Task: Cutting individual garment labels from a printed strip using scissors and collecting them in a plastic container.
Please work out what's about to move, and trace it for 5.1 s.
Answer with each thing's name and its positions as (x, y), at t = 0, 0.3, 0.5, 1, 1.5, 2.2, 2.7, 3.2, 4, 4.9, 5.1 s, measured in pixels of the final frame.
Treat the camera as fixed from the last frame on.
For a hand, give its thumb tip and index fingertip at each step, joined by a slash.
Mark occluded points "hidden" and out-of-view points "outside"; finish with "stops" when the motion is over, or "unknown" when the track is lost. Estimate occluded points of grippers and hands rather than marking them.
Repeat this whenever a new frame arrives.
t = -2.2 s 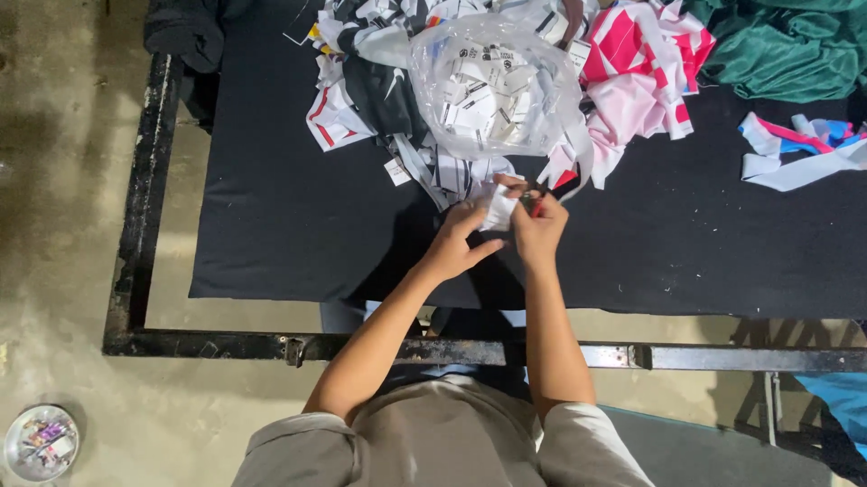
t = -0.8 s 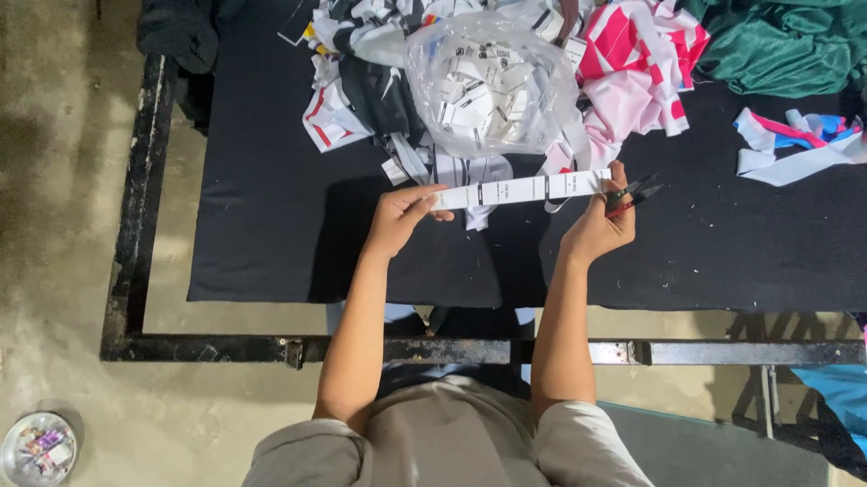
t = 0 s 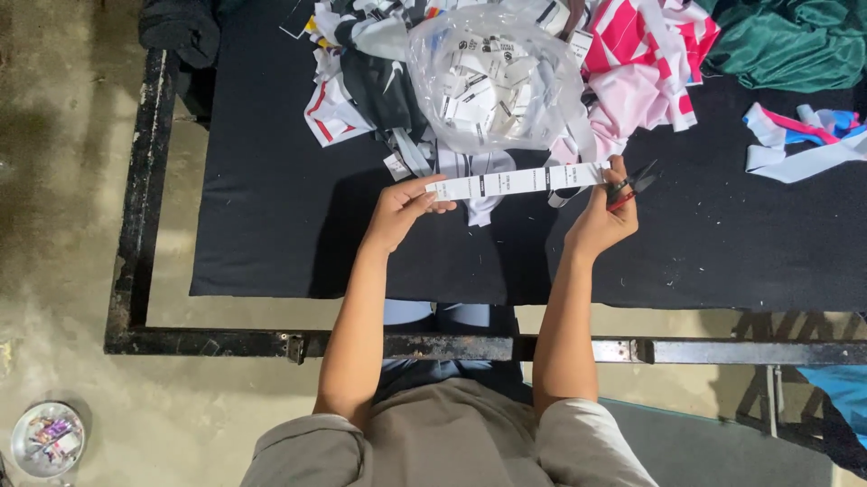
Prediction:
red and black thread snips: (629, 189) (620, 187) (616, 189) (613, 189) (618, 195) (582, 200) (456, 204) (517, 196) (527, 195) (488, 191) (482, 195)
long white printed label strip: (518, 181) (512, 176) (506, 173) (505, 171) (506, 170) (509, 165) (482, 159) (481, 164) (483, 163) (513, 169) (513, 169)
left hand: (433, 195)/(445, 176) (425, 184)/(430, 164) (417, 178)/(420, 159) (418, 176)/(419, 159) (418, 175)/(421, 163) (432, 164)/(433, 154) (408, 164)/(408, 154) (430, 175)/(432, 165) (423, 174)/(423, 165) (429, 181)/(429, 167) (433, 184)/(436, 169)
right hand: (597, 185)/(605, 171) (590, 185)/(598, 169) (585, 186)/(591, 170) (584, 185)/(590, 169) (588, 187)/(592, 164) (585, 194)/(590, 161) (460, 197)/(438, 201) (507, 191)/(486, 164) (513, 193)/(494, 162) (500, 188)/(468, 206) (490, 185)/(471, 218)

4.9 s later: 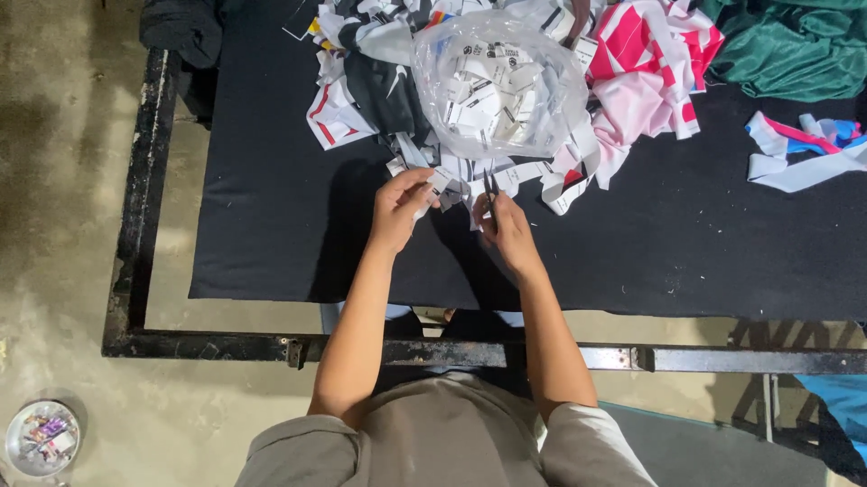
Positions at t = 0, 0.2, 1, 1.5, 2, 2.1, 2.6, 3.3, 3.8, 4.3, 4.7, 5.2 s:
red and black thread snips: (490, 198) (485, 201) (478, 210) (469, 208) (465, 206) (465, 206) (465, 206) (466, 206) (466, 206) (466, 207) (466, 208) (474, 205)
short white garment label piece: (433, 185) (436, 188) (449, 192) (456, 194) (457, 195) (456, 195) (456, 195) (458, 195) (457, 195) (459, 198) (460, 198) (448, 191)
left hand: (432, 187)/(432, 172) (436, 189)/(439, 175) (451, 203)/(453, 178) (457, 208)/(461, 184) (457, 209)/(461, 184) (457, 207)/(461, 183) (457, 209)/(462, 184) (457, 209)/(461, 185) (458, 209)/(460, 185) (460, 211)/(463, 185) (462, 212)/(465, 186) (455, 204)/(452, 175)
right hand: (503, 195)/(470, 212) (493, 192)/(473, 225) (481, 207)/(492, 235) (479, 209)/(494, 235) (479, 209)/(493, 236) (479, 210)/(494, 235) (479, 209)/(490, 235) (479, 209)/(488, 232) (480, 209)/(490, 232) (479, 208)/(491, 233) (477, 209)/(490, 234) (478, 208)/(474, 209)

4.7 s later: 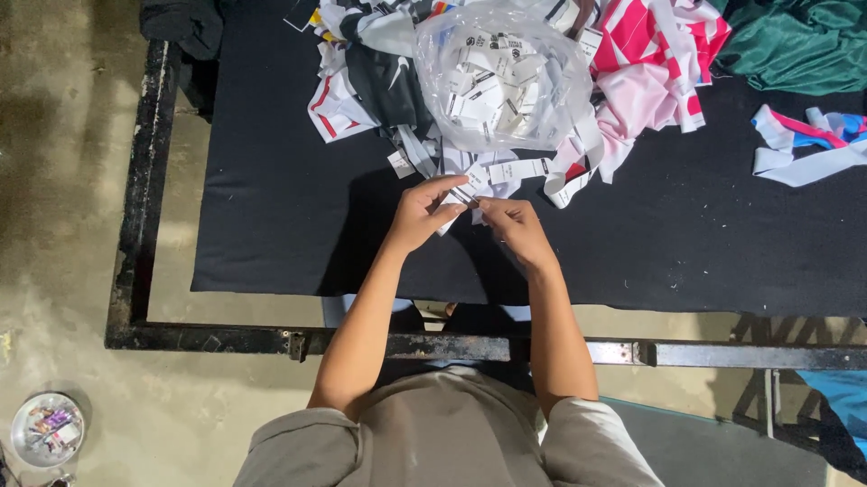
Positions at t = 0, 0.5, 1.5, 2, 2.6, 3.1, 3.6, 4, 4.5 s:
left hand: (463, 205)/(467, 179) (457, 197)/(454, 168) (473, 203)/(466, 174) (446, 181)/(434, 156) (472, 198)/(466, 176) stops
right hand: (479, 202)/(492, 228) (480, 201)/(476, 202) (481, 195)/(478, 196) (488, 191)/(483, 191) (477, 197)/(473, 195) (472, 195)/(473, 185) (478, 191)/(481, 191) stops

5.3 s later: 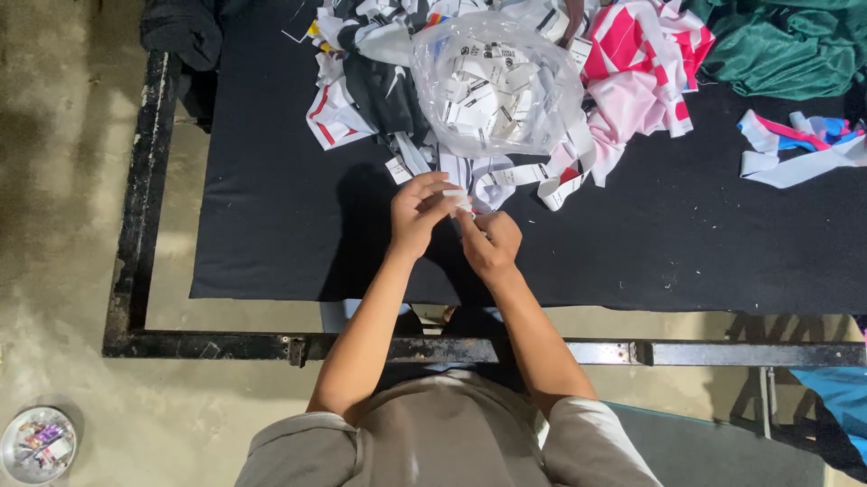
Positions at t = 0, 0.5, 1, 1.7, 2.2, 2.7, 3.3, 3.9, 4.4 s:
short white garment label piece: (459, 200) (452, 199) (469, 198) (470, 198) (485, 120) (485, 88) hidden hidden hidden
left hand: (459, 200)/(448, 177) (449, 190)/(439, 173) (472, 208)/(467, 188) (461, 196)/(461, 192) (445, 186)/(446, 174) (442, 181)/(444, 174) (438, 179)/(441, 174) (443, 182)/(444, 177) (442, 184)/(445, 181)
right hand: (472, 218)/(458, 212) (459, 211)/(454, 220) (482, 197)/(479, 204) (482, 199)/(481, 201) (494, 116)/(505, 125) (496, 82)/(515, 100) (537, 55)/(541, 66) (467, 103)/(471, 56) (448, 114)/(467, 73)

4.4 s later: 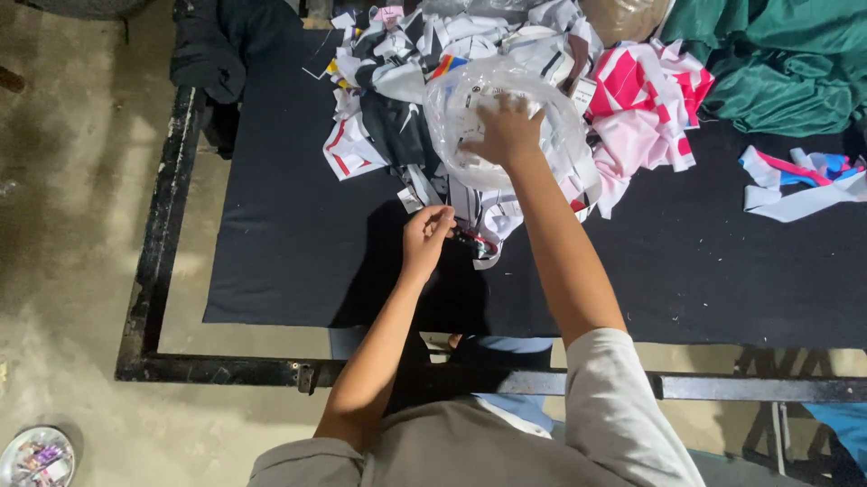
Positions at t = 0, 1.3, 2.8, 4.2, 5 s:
right hand: (457, 146)/(476, 108) (456, 77)/(487, 90) (477, 139)/(497, 85) (489, 134)/(489, 113) (483, 133)/(483, 99)

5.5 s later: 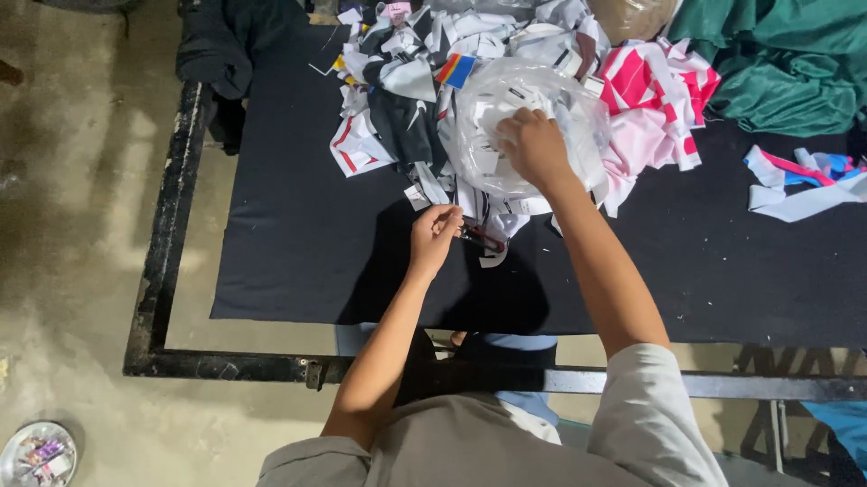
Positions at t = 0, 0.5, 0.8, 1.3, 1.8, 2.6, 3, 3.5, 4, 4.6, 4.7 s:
right hand: (506, 144)/(500, 130) (522, 151)/(517, 129) (519, 144)/(522, 133) (510, 96)/(497, 93) (495, 104)/(483, 112) (512, 140)/(508, 137) (491, 164)/(497, 161) (518, 127)/(518, 126) (510, 129)/(511, 124) (493, 153)/(500, 152) (483, 171)/(496, 171)

